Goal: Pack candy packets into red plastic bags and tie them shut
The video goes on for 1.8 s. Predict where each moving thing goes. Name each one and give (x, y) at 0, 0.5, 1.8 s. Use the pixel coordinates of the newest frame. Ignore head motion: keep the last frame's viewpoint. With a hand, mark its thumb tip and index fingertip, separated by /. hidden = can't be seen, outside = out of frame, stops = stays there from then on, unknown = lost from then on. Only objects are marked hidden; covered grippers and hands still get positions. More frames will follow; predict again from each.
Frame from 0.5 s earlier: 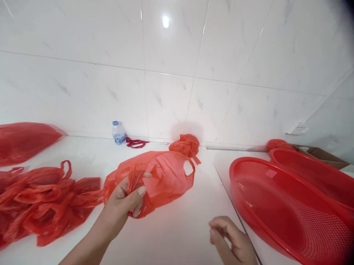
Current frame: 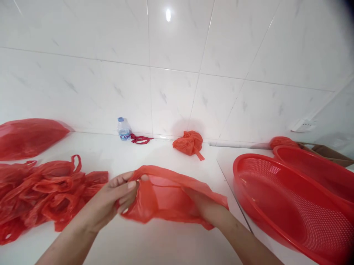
red plastic bag: (169, 197) (180, 196) (180, 183)
left hand: (139, 181)/(147, 179) (166, 186)/(175, 184) (178, 202)/(186, 200)
right hand: (186, 193)/(187, 196) (194, 193)/(192, 199) (198, 179)/(193, 174)

